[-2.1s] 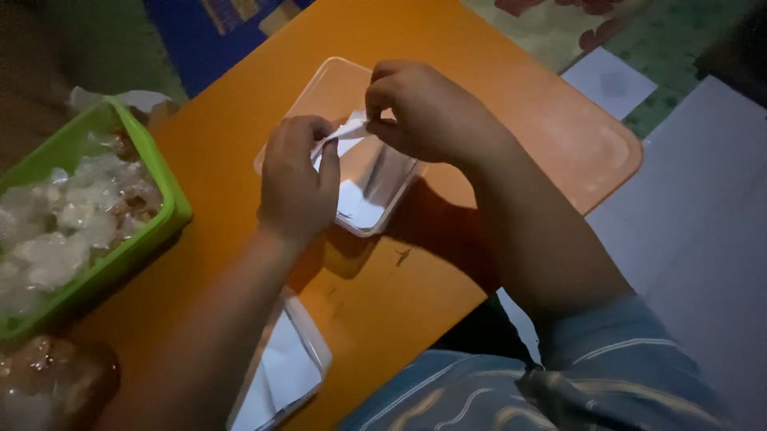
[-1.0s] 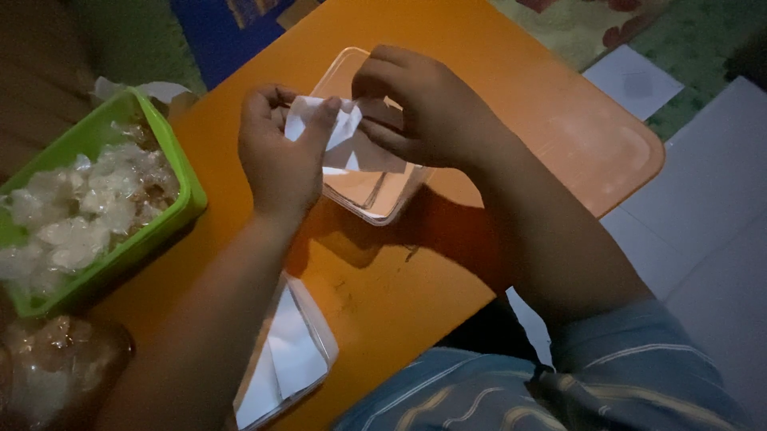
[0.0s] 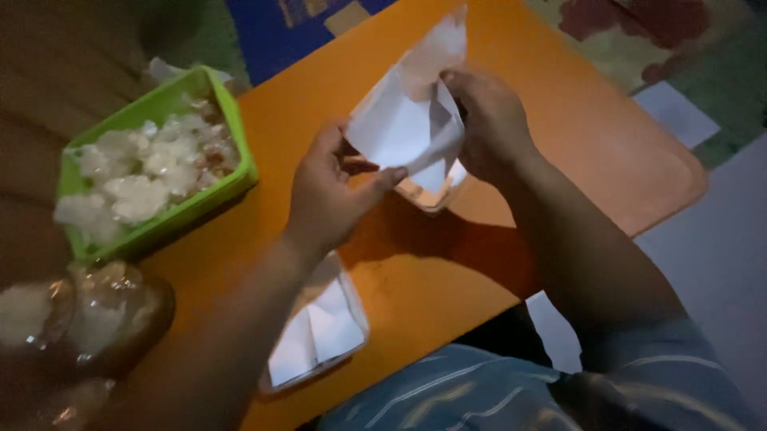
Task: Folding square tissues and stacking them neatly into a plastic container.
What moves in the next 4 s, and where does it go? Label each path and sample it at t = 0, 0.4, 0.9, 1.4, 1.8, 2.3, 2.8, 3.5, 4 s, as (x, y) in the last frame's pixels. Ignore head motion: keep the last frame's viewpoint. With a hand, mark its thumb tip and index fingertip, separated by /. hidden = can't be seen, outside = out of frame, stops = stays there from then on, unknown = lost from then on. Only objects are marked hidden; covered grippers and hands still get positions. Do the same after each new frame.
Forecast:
white square tissue: (407, 117) (323, 191) (234, 247) (253, 252) (294, 261) (267, 279) (273, 287) (259, 328) (261, 330)
left hand: (400, 171)/(373, 136) (307, 225)/(306, 207) (206, 281)/(205, 275) (208, 330)/(210, 273) (239, 304)/(230, 284) (234, 298)/(229, 294) (234, 299)/(240, 291) (235, 319)/(237, 326) (268, 319)/(252, 313)
right hand: (446, 78)/(445, 93) (348, 154)/(351, 154) (257, 279)/(252, 204) (264, 254)/(264, 221) (288, 258)/(289, 229) (298, 324)/(275, 241) (289, 271)/(278, 232) (291, 370)/(264, 358) (284, 388)/(251, 370)

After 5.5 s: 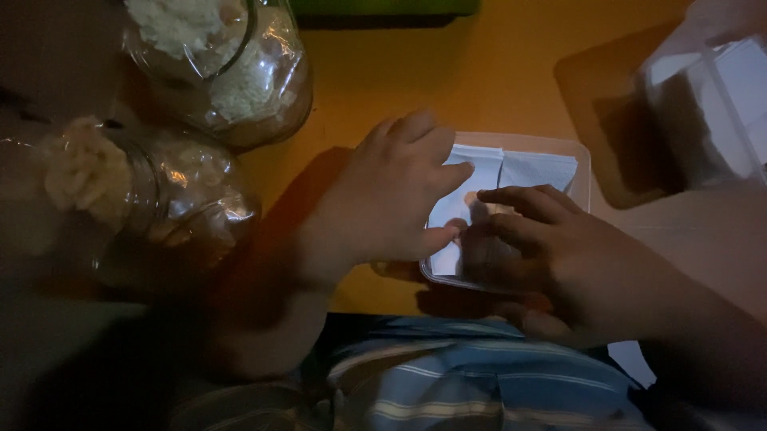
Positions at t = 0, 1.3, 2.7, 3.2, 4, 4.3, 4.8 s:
white square tissue: (465, 211) (451, 237) stops
white square tissue: (731, 105) (731, 105) (751, 94) (747, 85) (754, 92) (743, 90) outside
left hand: (461, 229)/(457, 177) (447, 269)/(474, 157) outside/(760, 92) (755, 100)/(742, 90) outside outside outside
right hand: (506, 313)/(461, 264) (511, 279)/(490, 217) outside outside outside outside outside

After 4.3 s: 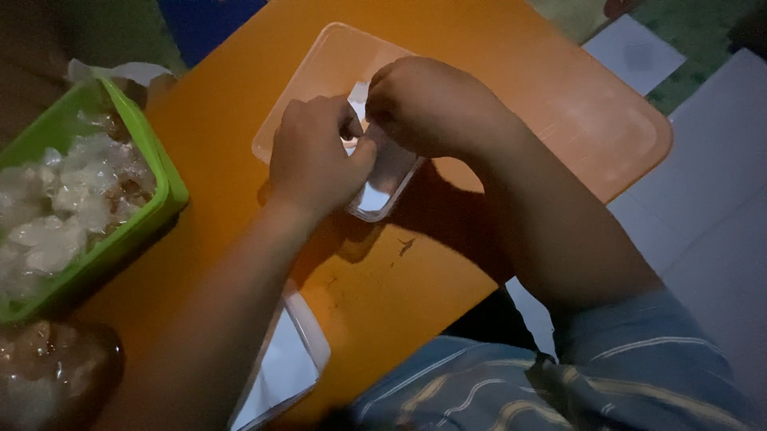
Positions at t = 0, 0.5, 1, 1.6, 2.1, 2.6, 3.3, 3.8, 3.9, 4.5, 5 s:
white square tissue: (366, 134) (361, 108) (341, 86) (344, 104) (217, 328) (177, 358) (181, 334) (159, 399) (158, 404) (160, 399) (126, 419)
left hand: (367, 137)/(354, 138) (335, 126)/(338, 134) (332, 97)/(320, 105) (329, 145)/(306, 126) (136, 341)/(161, 338) (169, 367)/(151, 327) (172, 371)/(137, 372) (185, 412)/(160, 383) outside/(160, 383) outside/(140, 422) outside
right hand: (400, 118)/(405, 126) (361, 94)/(358, 79) (363, 83)/(356, 26) (343, 117)/(354, 44) (230, 293)/(227, 213) (170, 314)/(147, 283) (230, 294)/(209, 247) (202, 400)/(156, 333) (207, 417)/(151, 335) (233, 371)/(198, 363) (195, 398)/(183, 386)

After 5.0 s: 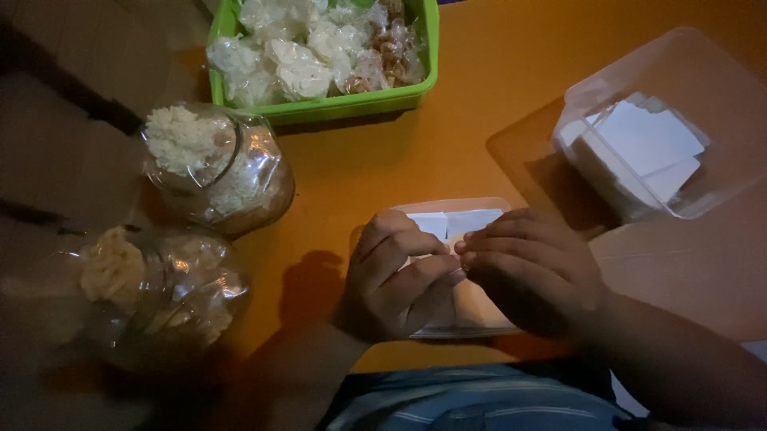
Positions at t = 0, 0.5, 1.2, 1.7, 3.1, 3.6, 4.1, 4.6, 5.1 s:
white square tissue: (455, 254) (461, 248) (471, 263) (468, 262) (496, 239) (480, 260) (464, 243) (453, 240) (439, 250)
left hand: (460, 275)/(455, 266) (437, 264)/(438, 250) (451, 279)/(460, 268) (464, 276)/(463, 266) (468, 266)/(446, 261) (469, 291)/(483, 263) (435, 243)/(437, 229) (405, 226)/(417, 190) (405, 213)/(414, 210)
right hand: (488, 274)/(462, 257) (486, 257)/(489, 238) (476, 277)/(488, 245) (465, 285)/(474, 269) (535, 209)/(540, 197) (510, 215)/(495, 209) (505, 230)/(499, 174) (480, 254)/(466, 239) (467, 285)/(448, 269)

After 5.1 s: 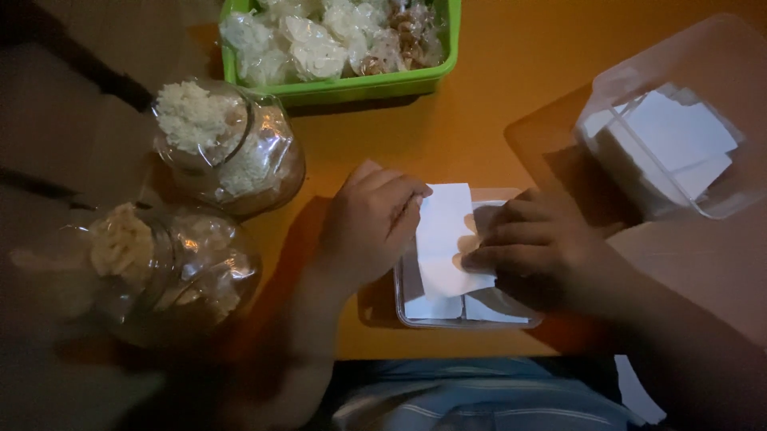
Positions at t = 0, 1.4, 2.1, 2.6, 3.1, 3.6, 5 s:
white square tissue: (451, 239) (430, 261) (430, 254) stops
white square tissue: (676, 132) (676, 132) (676, 132) (676, 132) (676, 132) (676, 132) (692, 137)
left hand: (419, 199)/(428, 196) (427, 234)/(408, 226) (419, 251)/(408, 237) (422, 244)/(406, 238) (426, 244)/(403, 241) (441, 228)/(446, 194) (674, 156)/(660, 138)
right hand: (480, 275)/(461, 259) (489, 315)/(438, 280) (510, 345)/(441, 306) (488, 337)/(442, 311) (493, 337)/(438, 296) (483, 272)/(461, 235) (715, 140)/(720, 118)

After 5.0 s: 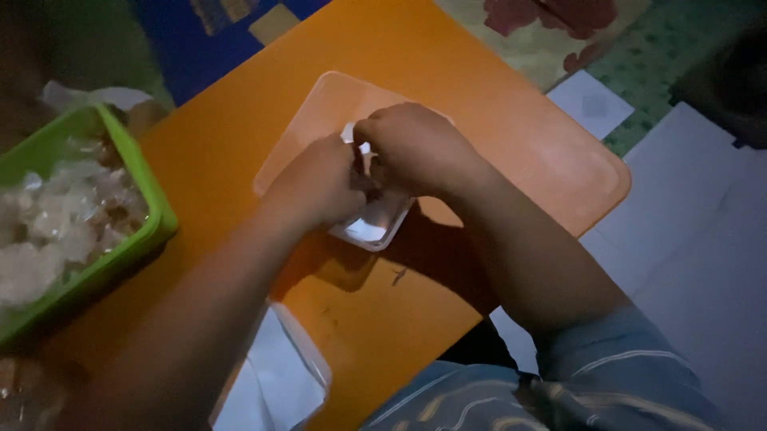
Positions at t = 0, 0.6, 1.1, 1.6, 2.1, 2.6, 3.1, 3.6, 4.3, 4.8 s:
white square tissue: (367, 174) (369, 174) (362, 173) (365, 167) (372, 158) (363, 156) (366, 160) (361, 151) (276, 256) (191, 349)
left hand: (362, 196)/(352, 183) (367, 187)/(357, 183) (353, 164)/(353, 159) (363, 162)/(357, 159) (362, 155)/(359, 151) (338, 149)/(332, 145) (360, 160)/(348, 145) (343, 150)/(338, 151) (215, 294)/(229, 296) (183, 394)/(125, 365)
right hand: (380, 170)/(372, 153) (384, 164)/(377, 155) (387, 159)/(386, 157) (391, 143)/(397, 159) (395, 148)/(380, 141) (396, 141)/(371, 116) (373, 131)/(389, 136) (369, 106)/(360, 87) (335, 239)/(314, 187) (225, 346)/(211, 308)

